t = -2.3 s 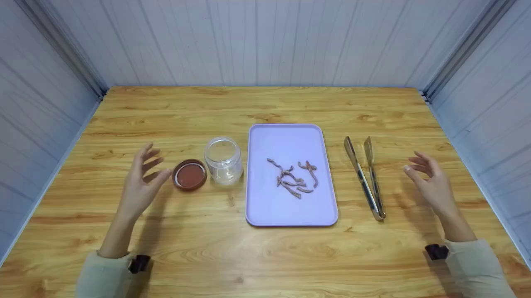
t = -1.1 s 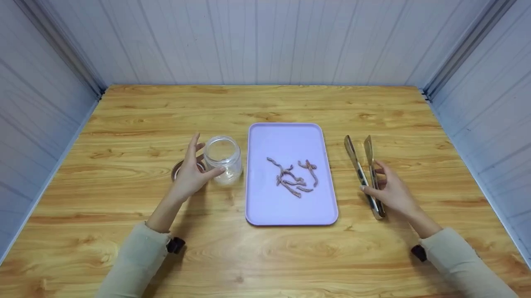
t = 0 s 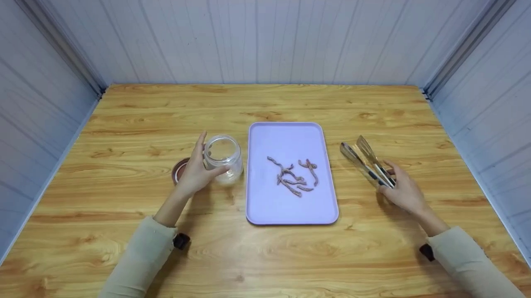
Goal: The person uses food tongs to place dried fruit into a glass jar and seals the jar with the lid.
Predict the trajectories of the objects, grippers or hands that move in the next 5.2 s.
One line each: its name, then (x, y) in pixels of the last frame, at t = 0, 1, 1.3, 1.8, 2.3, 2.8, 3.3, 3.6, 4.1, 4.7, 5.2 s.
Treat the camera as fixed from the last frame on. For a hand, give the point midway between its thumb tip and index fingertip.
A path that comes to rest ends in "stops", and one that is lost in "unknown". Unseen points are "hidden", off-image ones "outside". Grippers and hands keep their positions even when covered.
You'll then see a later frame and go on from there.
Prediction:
metal food tongs: (370, 166) (371, 164) (364, 164) (348, 167) (341, 165) (338, 165) (339, 162) (340, 158) (333, 150) (315, 143) (294, 142)
long dried fruit strip: (314, 173) (314, 173) (314, 173) (314, 173) (314, 173) (314, 173) (318, 169) (318, 163) (311, 153) (292, 148) (270, 147)
right hand: (377, 172) (383, 172) (375, 171) (359, 173) (353, 170) (350, 170) (351, 167) (352, 163) (346, 156) (328, 150) (307, 150)

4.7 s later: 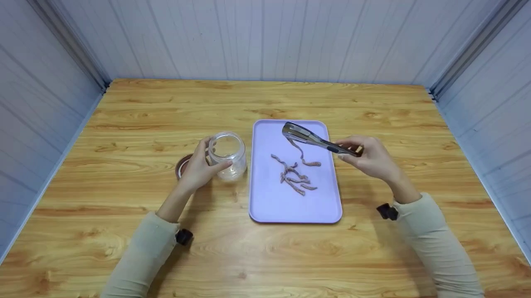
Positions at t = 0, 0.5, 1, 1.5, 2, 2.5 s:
metal food tongs: (320, 142) (299, 140) (278, 136) (254, 130) (252, 135) (282, 121)
long dried fruit strip: (297, 147) (275, 145) (252, 138) (230, 131) hidden hidden
right hand: (333, 149) (313, 149) (290, 144) (268, 139) (266, 144) (296, 133)

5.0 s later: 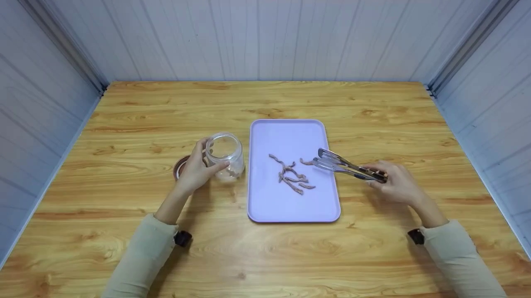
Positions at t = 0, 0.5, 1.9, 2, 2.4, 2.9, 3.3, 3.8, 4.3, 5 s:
metal food tongs: (350, 167) (346, 168) (348, 162) (348, 162) (349, 155) (342, 147) (328, 139) (304, 137) (279, 141) (262, 147)
short dried fruit strip: (309, 163) (309, 163) (310, 155) (310, 154) (309, 148) (300, 140) (284, 133) (260, 133) (234, 139) hidden
right hand: (362, 174) (359, 174) (359, 170) (359, 168) (360, 163) (354, 155) (341, 146) (318, 143) (292, 146) (278, 150)

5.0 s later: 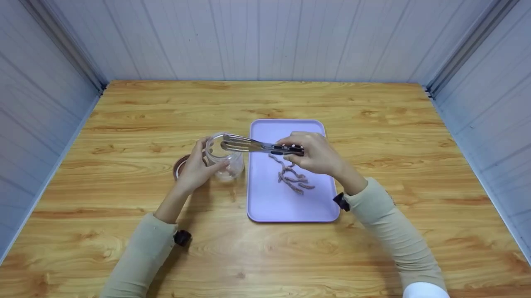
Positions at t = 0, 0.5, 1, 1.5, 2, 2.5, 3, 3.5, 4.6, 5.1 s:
metal food tongs: (262, 147) (283, 137) (303, 136) (313, 145) (313, 156) (311, 162) (309, 162) (309, 163) (311, 159) (313, 148)
wavy dried fruit strip: (278, 161) (278, 161) (278, 161) (278, 161) (278, 161) (278, 161) (278, 160) (281, 161) (280, 155) (280, 142)
right hand: (278, 150) (296, 143) (316, 142) (326, 151) (325, 161) (323, 167) (321, 168) (321, 168) (321, 165) (325, 155)

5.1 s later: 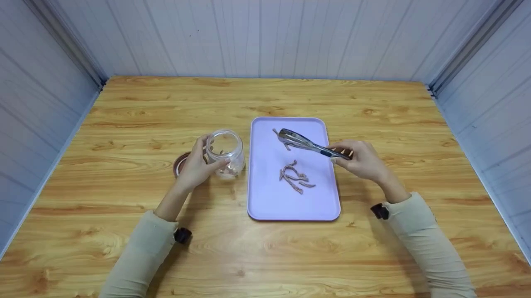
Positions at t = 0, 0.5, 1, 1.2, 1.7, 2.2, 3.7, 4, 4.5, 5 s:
metal food tongs: (314, 147) (306, 139) (287, 142) (280, 141) (264, 140) (262, 142) (314, 154) (323, 163) (336, 173) (340, 178)
wavy dried fruit strip: (282, 140) (273, 130) (252, 135) (244, 133) (228, 133) hidden hidden hidden hidden hidden
right hand: (327, 153) (319, 147) (300, 148) (292, 148) (277, 147) (275, 149) (326, 160) (334, 169) (349, 178) (352, 183)

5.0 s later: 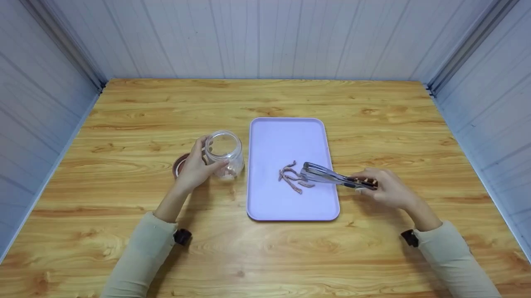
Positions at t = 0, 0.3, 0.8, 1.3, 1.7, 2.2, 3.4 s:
metal food tongs: (339, 178) (338, 178) (338, 179) (338, 176) (343, 171) (345, 161) (332, 139)
curved dried fruit strip: (297, 174) (298, 175) (299, 175) (300, 172) (302, 166) (301, 156) (282, 135)
right hand: (351, 183) (350, 183) (350, 184) (352, 183) (355, 178) (359, 169) (346, 146)

